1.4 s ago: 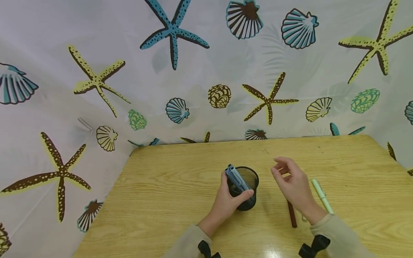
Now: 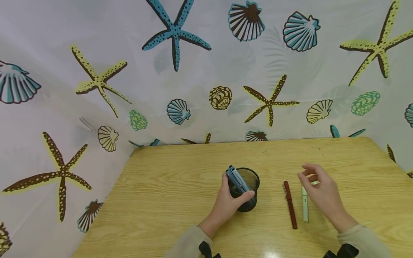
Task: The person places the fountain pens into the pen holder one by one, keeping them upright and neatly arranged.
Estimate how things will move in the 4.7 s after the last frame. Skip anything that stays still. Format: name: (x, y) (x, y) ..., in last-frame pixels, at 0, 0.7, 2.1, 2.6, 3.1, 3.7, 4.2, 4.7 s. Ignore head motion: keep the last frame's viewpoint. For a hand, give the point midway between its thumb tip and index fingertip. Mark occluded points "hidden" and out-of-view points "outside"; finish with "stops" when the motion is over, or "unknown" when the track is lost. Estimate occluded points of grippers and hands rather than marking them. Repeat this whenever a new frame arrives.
mint green fountain pen: (326, 204) (326, 204) (326, 207) (326, 207) (327, 206) (325, 199) (320, 191) (311, 187)
right hand: (280, 166) (292, 170) (296, 185) (296, 188) (299, 185) (298, 179) (292, 170) (286, 166)

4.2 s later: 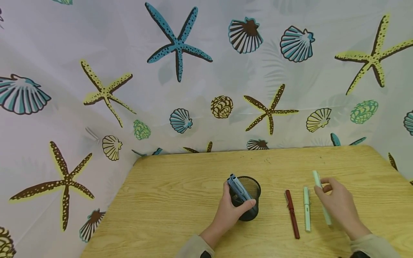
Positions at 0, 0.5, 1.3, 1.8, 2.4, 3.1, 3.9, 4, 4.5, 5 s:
mint green fountain pen: (322, 198) (313, 193) (294, 186) (283, 180) (268, 173) (260, 170) (255, 185) (252, 186) stops
right hand: (294, 177) (287, 173) (272, 170) (262, 167) (250, 162) (245, 160) (244, 171) (245, 171) (254, 171) (262, 170)

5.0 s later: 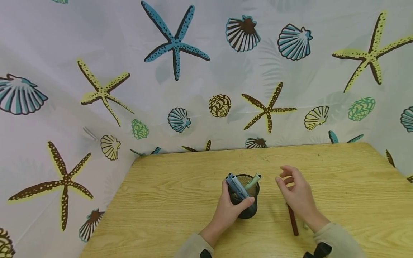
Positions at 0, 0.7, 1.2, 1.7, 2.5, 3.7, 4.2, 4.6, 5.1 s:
mint green fountain pen: (305, 204) (305, 204) (305, 204) (305, 204) (306, 205) (312, 205) (310, 200) (307, 197) (302, 189)
right hand: (260, 169) (272, 168) (278, 170) (282, 173) (285, 186) (286, 188) (285, 183) (282, 179) (278, 171)

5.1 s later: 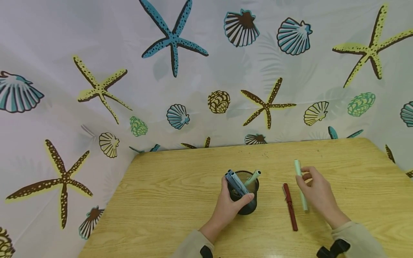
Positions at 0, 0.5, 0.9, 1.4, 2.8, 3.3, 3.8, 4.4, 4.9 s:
mint green fountain pen: (301, 186) (297, 179) (292, 176) (281, 172) (248, 181) (244, 189) (235, 191) stops
right hand: (277, 168) (276, 164) (272, 163) (264, 161) (234, 169) (233, 172) (236, 172) (243, 173) (250, 173)

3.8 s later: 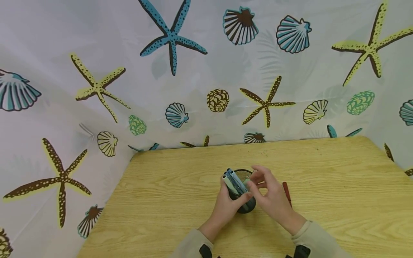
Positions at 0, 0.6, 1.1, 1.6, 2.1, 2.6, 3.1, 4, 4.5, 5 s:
right hand: (235, 170) (242, 172) (249, 172) (256, 173) (263, 171) (266, 177) (266, 184) (268, 184) (267, 178) (267, 173)

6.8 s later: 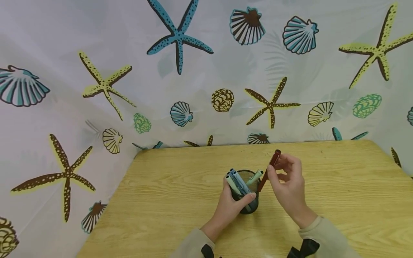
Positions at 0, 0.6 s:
dark red fountain pen: (268, 171) (259, 179)
right hand: (255, 159) (248, 166)

